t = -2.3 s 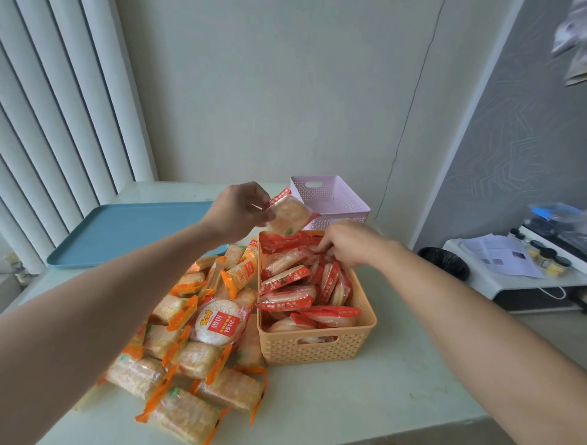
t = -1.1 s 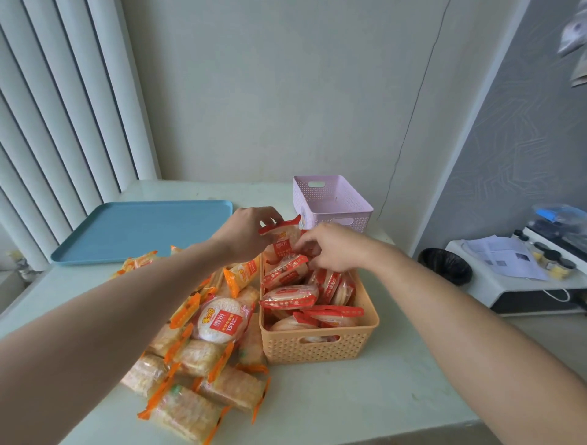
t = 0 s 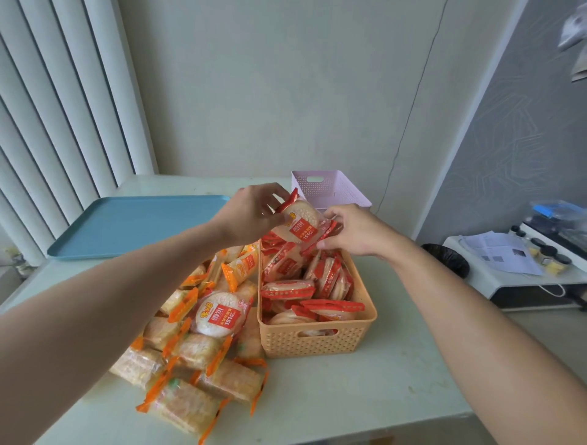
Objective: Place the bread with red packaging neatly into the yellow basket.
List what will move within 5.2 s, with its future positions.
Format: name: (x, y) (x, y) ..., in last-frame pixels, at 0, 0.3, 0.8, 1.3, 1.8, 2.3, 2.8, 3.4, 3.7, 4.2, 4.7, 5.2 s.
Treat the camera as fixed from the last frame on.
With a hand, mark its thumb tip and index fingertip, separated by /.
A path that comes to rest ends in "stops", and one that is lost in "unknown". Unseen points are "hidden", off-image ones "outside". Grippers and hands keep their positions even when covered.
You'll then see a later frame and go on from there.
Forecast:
red-wrapped round bread: (299, 223) (286, 192) (287, 248) (290, 246) hidden hidden hidden hidden hidden hidden hidden hidden
red-wrapped round bread: (316, 269) (316, 269) (337, 207) (319, 212) (318, 235) (323, 236) (338, 228) (316, 244) (318, 245) hidden hidden hidden
red-wrapped round bread: (283, 263) (283, 263) (283, 263) (283, 263) (283, 263) (300, 243) (315, 226) (291, 216) (284, 223) (286, 225) (292, 251) (311, 237)
left hand: (290, 215)/(290, 202) (272, 179)/(274, 169) (285, 230)/(293, 220) (290, 244)/(298, 232) (308, 243)/(294, 248) (323, 267)/(308, 261) (300, 217)/(304, 220) (272, 207)/(279, 211) (267, 210)/(276, 209) (283, 231)/(269, 223) (282, 255)/(289, 230) (280, 266)/(292, 247)
right hand: (314, 249)/(317, 225) (296, 262)/(299, 235) (347, 217)/(340, 171) (331, 208)/(342, 201) (328, 234)/(329, 221) (333, 242)/(330, 227) (342, 225)/(347, 217) (327, 254)/(319, 246) (323, 204)/(321, 206) (292, 245)/(309, 236) (297, 254)/(299, 238) (330, 240)/(323, 230)

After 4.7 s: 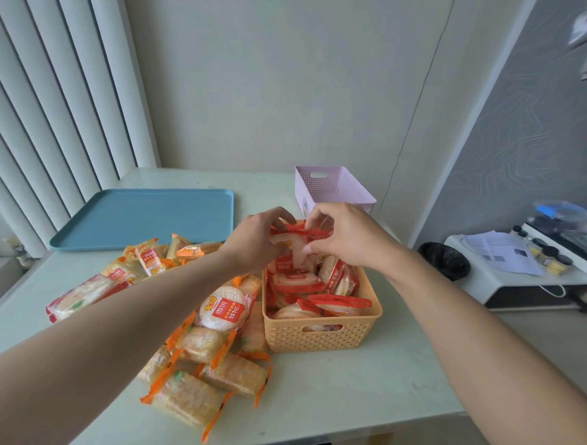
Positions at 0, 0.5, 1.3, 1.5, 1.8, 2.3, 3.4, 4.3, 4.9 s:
red-wrapped round bread: (298, 246) (318, 231) (318, 240) hidden hidden hidden hidden hidden hidden
red-wrapped round bread: (332, 273) (332, 273) (330, 272) (332, 272) (338, 234) (323, 210) (326, 252) hidden hidden
red-wrapped round bread: (346, 282) (346, 282) (346, 282) (346, 282) (346, 282) (346, 282) (346, 282) (335, 271) (325, 222)
left hand: (287, 250)/(294, 225) (285, 261)/(296, 242) (285, 265)/(289, 249) (284, 263)/(282, 246) (299, 262)/(301, 219) (328, 241)/(317, 219) (291, 278)/(324, 232) (296, 271)/(308, 234) (319, 218)/(314, 207)
right hand: (302, 249)/(305, 232) (337, 235)/(330, 225) (330, 291)/(322, 252) (331, 290)/(324, 260) (330, 206)/(361, 225) (343, 222)/(345, 211) (334, 243)/(329, 237) (324, 266)/(353, 265) (338, 271)/(351, 258)

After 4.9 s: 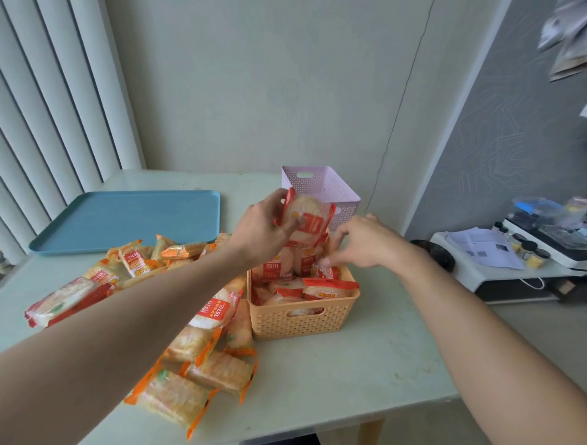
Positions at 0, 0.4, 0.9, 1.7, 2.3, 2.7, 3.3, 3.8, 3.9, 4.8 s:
red-wrapped round bread: (307, 218) (310, 249) (311, 263) hidden hidden hidden hidden hidden hidden hidden
red-wrapped round bread: (326, 270) (331, 268) (325, 229) (313, 262) (319, 253) hidden hidden hidden hidden hidden
red-wrapped round bread: (285, 293) (285, 293) (285, 293) (285, 293) (275, 281) (269, 273) (273, 205) (271, 227) (272, 228) (271, 223)
red-wrapped round bread: (283, 297) (283, 297) (283, 297) (283, 297) hidden hidden (285, 199) (308, 227) (318, 223) (311, 273)
left hand: (302, 215)/(297, 205) (307, 242)/(310, 223) (303, 249)/(308, 234) (268, 272)/(289, 225) (270, 253)/(279, 228) (266, 255)/(277, 233) (286, 212)/(290, 217) (285, 237)/(290, 223) (274, 237)/(279, 218) (268, 225)/(273, 213)
right hand: (322, 267)/(334, 254) (326, 252)/(341, 246) (348, 224)/(360, 219) (316, 273)/(318, 240) (265, 294)/(265, 275) (283, 271)/(276, 268) (295, 227)/(294, 205) (309, 238)/(316, 205) (317, 232)/(325, 210) (317, 277)/(309, 245)

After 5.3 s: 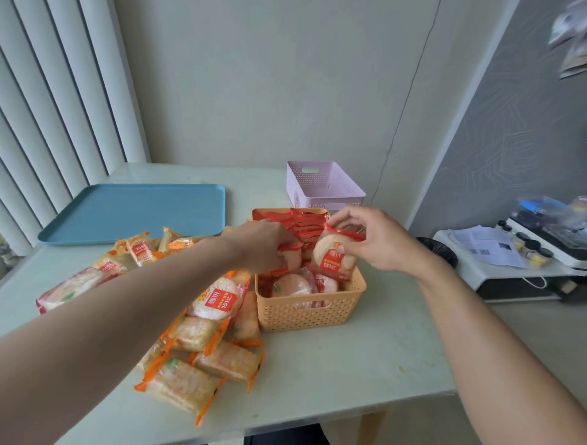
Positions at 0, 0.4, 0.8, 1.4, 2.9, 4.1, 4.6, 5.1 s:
red-wrapped round bread: (335, 254) (325, 272) (327, 259) (326, 260) hidden hidden hidden hidden
red-wrapped round bread: (292, 286) (292, 286) (292, 286) (290, 268) (281, 250) (288, 278) (293, 275) (293, 275)
red-wrapped round bread: (325, 284) (325, 284) (325, 284) (325, 284) (326, 264) (316, 263) (318, 265) (321, 266)
left hand: (279, 259)/(286, 259) (286, 253)/(302, 234) (298, 262)/(300, 249) (291, 263)/(287, 245) (288, 253)/(295, 228) (293, 283)/(302, 231) (291, 290)/(306, 263) (290, 290)/(280, 253)
right hand: (337, 250)/(328, 225) (319, 287)/(316, 256) (323, 274)/(330, 241) (325, 275)/(322, 251) (332, 261)/(326, 240) (303, 277)/(295, 255) (315, 304)/(324, 285) (324, 282)/(327, 275)

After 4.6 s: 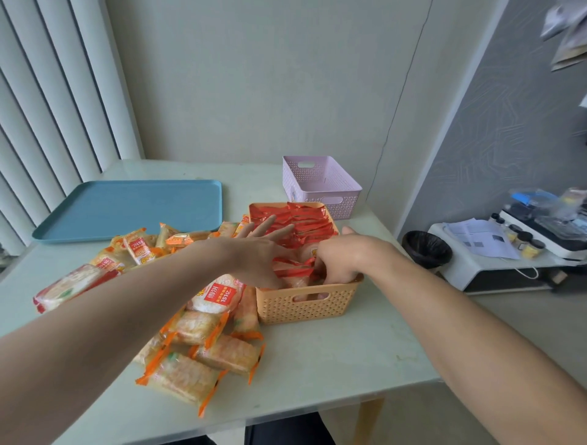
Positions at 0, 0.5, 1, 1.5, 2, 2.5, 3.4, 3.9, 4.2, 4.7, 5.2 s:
red-wrapped round bread: hidden (320, 276) (325, 220) (324, 214) (331, 237) (321, 252) (321, 266) stops
red-wrapped round bread: (217, 294) (217, 294) (217, 294) (217, 294) (217, 294) (220, 281) (316, 219) (319, 225) (255, 231) (275, 224) (323, 225)
red-wrapped round bread: (71, 285) (71, 285) (71, 285) (71, 285) (71, 285) (71, 285) (71, 285) (71, 285) (86, 267) (133, 209) (304, 205)
left hand: (289, 283)/(304, 256) (288, 283)/(277, 246) (305, 269)/(306, 231) (314, 230)/(312, 212) (258, 244)/(249, 242) (225, 301)/(231, 263) (311, 230)/(305, 220) (146, 237)/(132, 230) unknown
right hand: (313, 296)/(322, 278) (322, 274)/(325, 268) (333, 233)/(329, 211) (328, 221)/(341, 182) (326, 240)/(332, 215) (321, 252)/(315, 225) (314, 231)/(319, 189) (322, 234)/(309, 213) (269, 230)/(262, 203) (281, 220)/(274, 199) (330, 218)/(320, 202)

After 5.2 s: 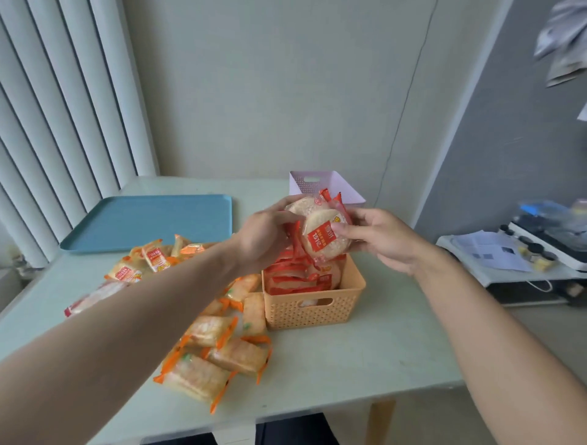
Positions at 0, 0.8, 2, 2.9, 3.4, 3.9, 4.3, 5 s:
red-wrapped round bread: (326, 234) (197, 251) (350, 253) (326, 270) (327, 277) stops
red-wrapped round bread: (305, 213) (137, 240) (316, 205) (301, 207) (310, 197) (326, 179) (323, 264) hidden
red-wrapped round bread: (94, 297) (80, 303) (289, 201) (281, 204) (284, 203) (287, 213) (284, 211) (337, 239)
left hand: (300, 221)/(314, 204) (114, 311)/(101, 295) (300, 199)/(295, 204) (291, 200)/(288, 202) (308, 208)/(299, 205) (298, 202)/(294, 204) (278, 202)/(285, 202) (331, 256)/(324, 224)
right hand: (333, 227)/(324, 213) (209, 243)/(210, 231) (348, 255)/(349, 234) (322, 277)/(333, 261) (351, 204)/(359, 199) (347, 200)/(355, 195) (329, 281)/(328, 269) (338, 244)/(325, 195)

